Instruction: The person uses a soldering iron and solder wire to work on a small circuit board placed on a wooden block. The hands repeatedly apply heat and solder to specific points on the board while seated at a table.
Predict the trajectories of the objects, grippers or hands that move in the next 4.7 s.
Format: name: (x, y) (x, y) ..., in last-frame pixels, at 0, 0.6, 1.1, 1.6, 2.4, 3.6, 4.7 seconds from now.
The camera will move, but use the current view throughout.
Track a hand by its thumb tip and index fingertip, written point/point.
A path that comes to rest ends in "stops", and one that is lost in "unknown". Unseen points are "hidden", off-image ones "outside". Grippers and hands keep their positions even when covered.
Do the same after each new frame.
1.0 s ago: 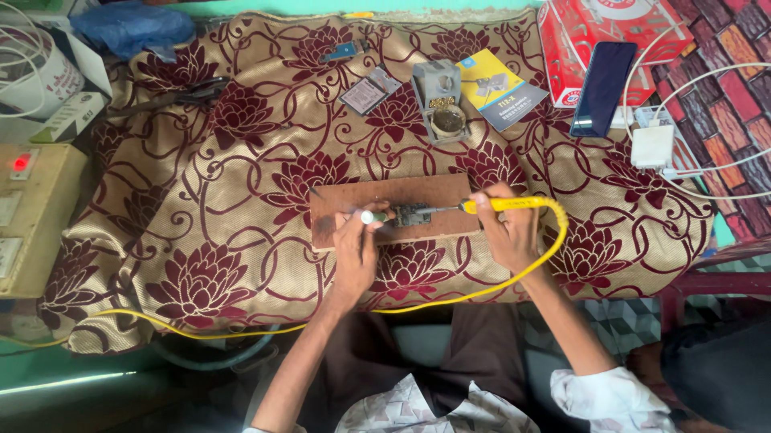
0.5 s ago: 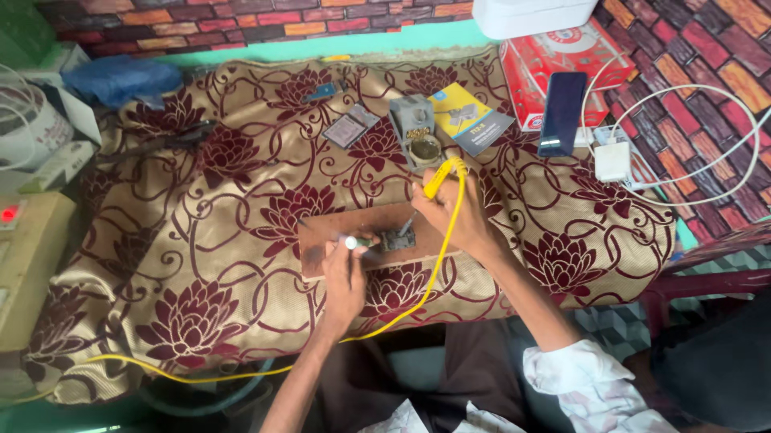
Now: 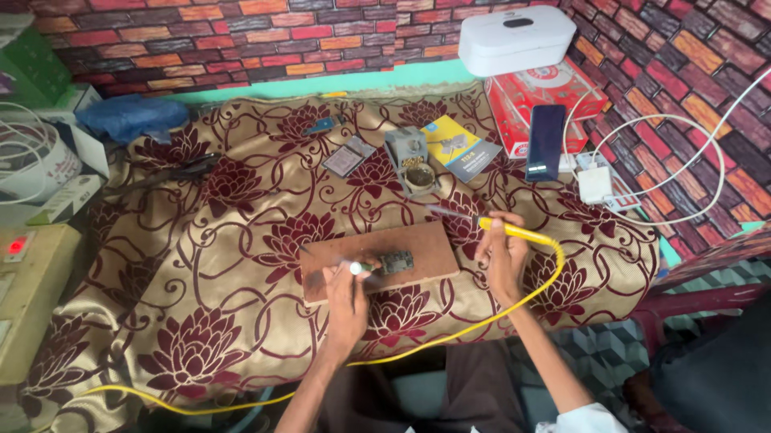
yellow soldering iron: (488, 224) (454, 198) (472, 225) (463, 247) (449, 238) (470, 182) (454, 236)
green screwdriver with white cap: (363, 267) (356, 279) (348, 266) (341, 260) (353, 257) (354, 256) (328, 262)
left hand: (359, 277)/(366, 274) (351, 288)/(356, 285) (347, 274)/(352, 270) (341, 270)/(351, 258) (351, 264)/(362, 256) (352, 264)/(360, 260) (327, 271)/(336, 257)
right hand: (490, 221)/(486, 217) (454, 204)/(454, 194) (480, 228)/(477, 218) (478, 243)/(463, 240) (455, 229)/(449, 232) (470, 177)/(466, 172) (462, 235)/(454, 229)

